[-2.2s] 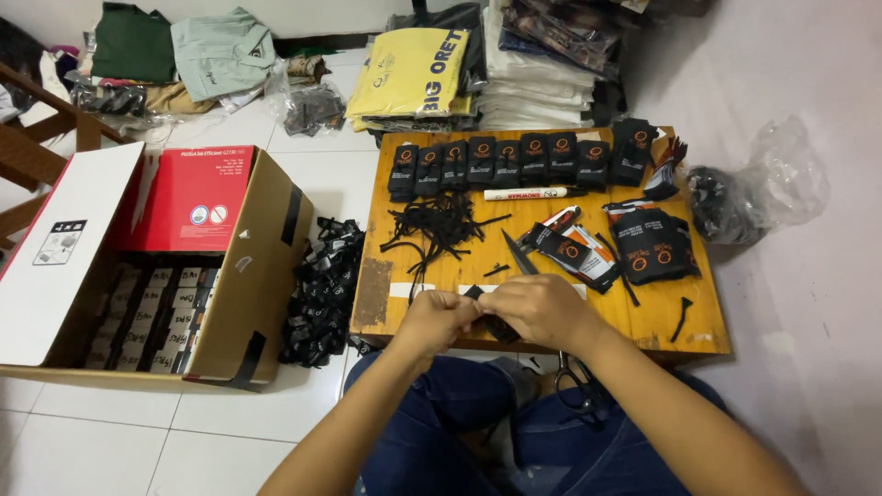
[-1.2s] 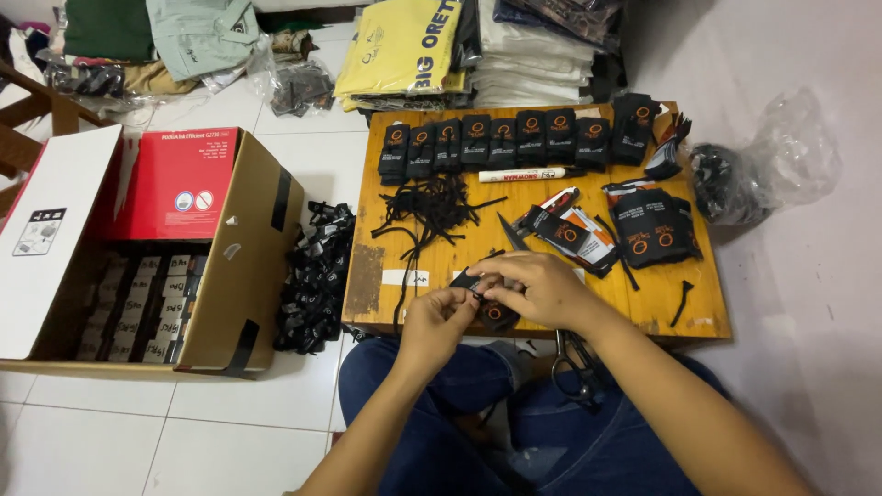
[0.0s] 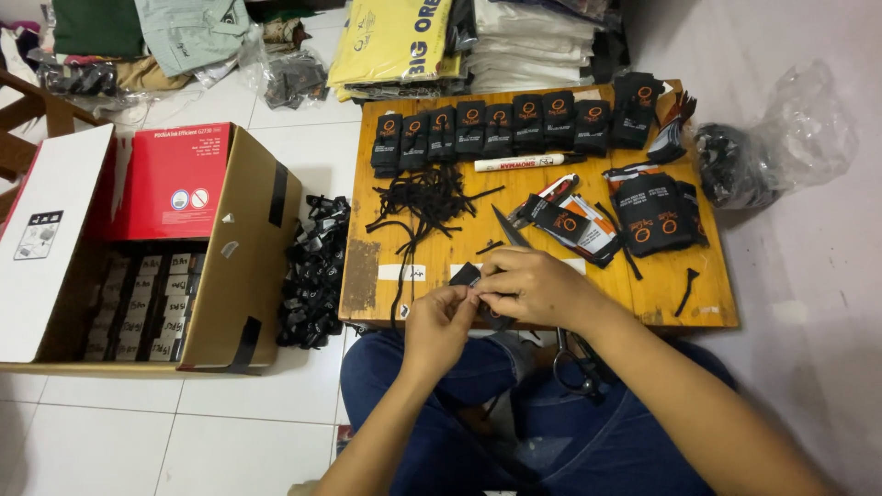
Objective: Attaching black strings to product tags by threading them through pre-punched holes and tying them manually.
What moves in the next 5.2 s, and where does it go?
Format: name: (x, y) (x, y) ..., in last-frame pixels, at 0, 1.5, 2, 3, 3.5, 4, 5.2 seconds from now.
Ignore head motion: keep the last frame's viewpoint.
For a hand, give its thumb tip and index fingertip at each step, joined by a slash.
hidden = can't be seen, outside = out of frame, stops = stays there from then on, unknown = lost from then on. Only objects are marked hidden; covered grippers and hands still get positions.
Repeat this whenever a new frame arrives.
right hand: (482, 293)/(479, 295) (491, 293)/(493, 294) stops

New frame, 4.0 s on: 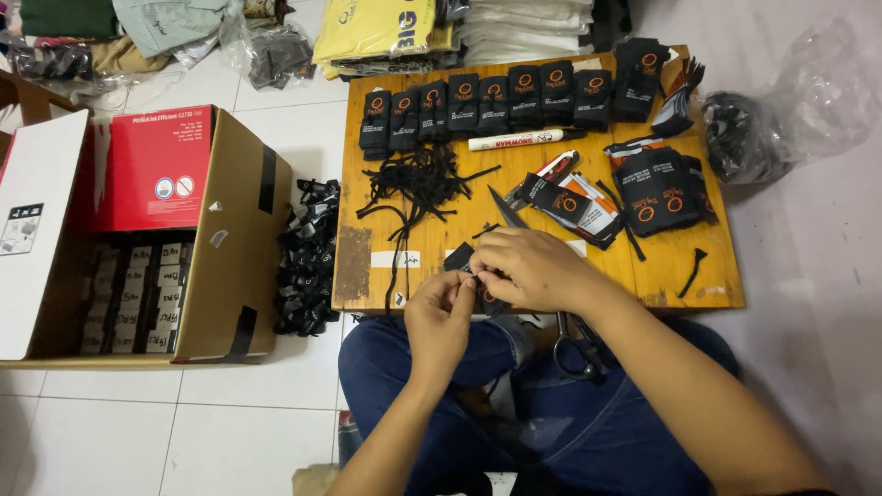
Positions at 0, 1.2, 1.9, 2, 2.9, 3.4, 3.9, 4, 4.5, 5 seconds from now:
right hand: (484, 276)/(494, 277) (482, 277)/(493, 276) (480, 270)/(480, 270) (477, 272)/(473, 271) (479, 270)/(480, 270) (480, 271)/(488, 272) (480, 277)/(489, 275) (482, 276)/(490, 276) (484, 277)/(482, 276) (472, 278)/(471, 272)

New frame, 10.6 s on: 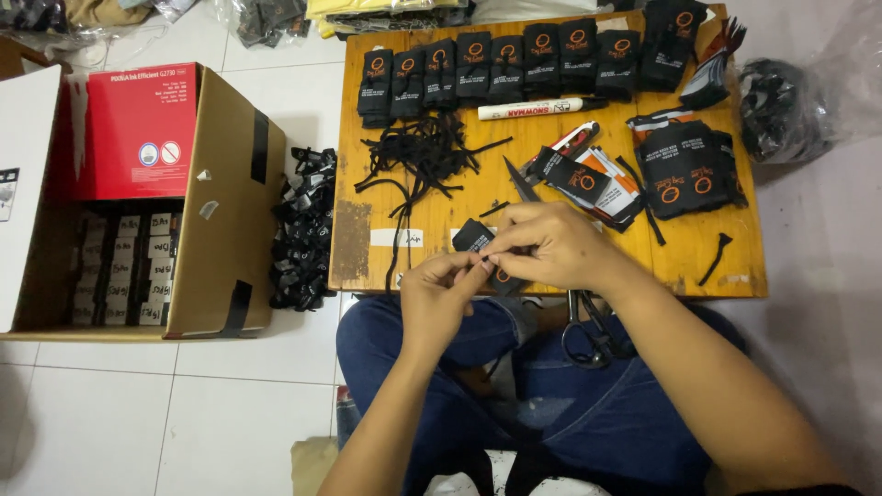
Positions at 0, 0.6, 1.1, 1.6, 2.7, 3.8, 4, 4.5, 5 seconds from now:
black product tag with orange logo: (489, 260) (482, 261) (481, 262) (479, 265) (479, 265) (473, 267) (475, 269) (478, 272) (498, 283)
left hand: (487, 268)/(480, 258) (468, 265)/(471, 260) (455, 259)/(467, 254) (478, 262)/(479, 261) (460, 264)/(462, 256) (468, 247)/(471, 251) (468, 249)/(472, 249) (475, 256)/(479, 251) (494, 267)/(497, 263)
right hand: (499, 259)/(496, 265) (495, 261)/(494, 262) (503, 259)/(513, 265) (502, 265)/(512, 266) (488, 271)/(495, 280) (487, 258)/(469, 265) (487, 261)/(470, 260) (487, 260)/(485, 254) (489, 250)/(486, 253)

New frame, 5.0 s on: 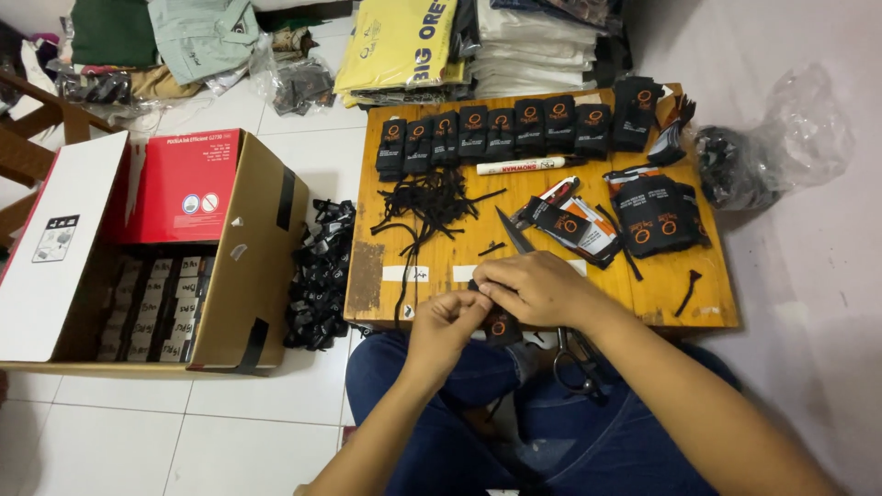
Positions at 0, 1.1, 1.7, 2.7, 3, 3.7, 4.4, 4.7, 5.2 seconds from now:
black product tag with orange logo: (495, 317) (474, 307) (471, 313) (473, 312) (475, 314) (482, 321) stops
large black-handled scissors: (554, 316) (554, 316) (554, 301) (546, 297) stops
left hand: (491, 304)/(494, 301) (455, 338)/(452, 329) (460, 321)/(465, 320) (457, 314)/(460, 315) (460, 312)/(464, 313) (473, 310)/(475, 304) (473, 306)/(467, 305) (469, 306)/(449, 278) (474, 304)/(469, 300)
right hand: (486, 287)/(484, 290) (485, 301)/(483, 299) (473, 310)/(455, 283) (484, 310)/(476, 307) (481, 310)/(473, 289) (476, 310)/(478, 300) (472, 315)/(467, 301) (471, 313)/(468, 308) (482, 311)/(470, 311)

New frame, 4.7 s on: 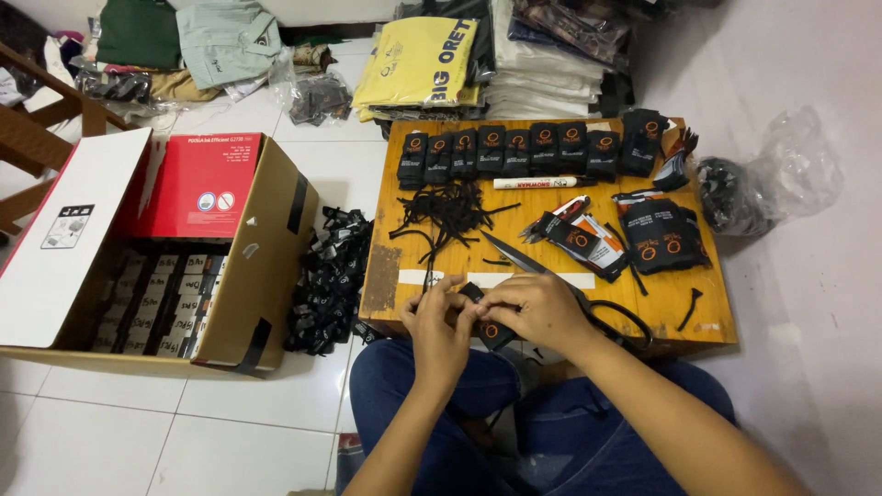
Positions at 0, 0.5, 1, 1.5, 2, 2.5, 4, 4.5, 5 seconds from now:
left hand: (480, 305)/(463, 277) (487, 301)/(483, 296) (466, 316)/(475, 313) (470, 317)/(472, 311) (466, 317)/(470, 313) (472, 315)/(473, 311) (460, 322)/(451, 326) (465, 303)/(461, 315) (477, 299)/(478, 306)

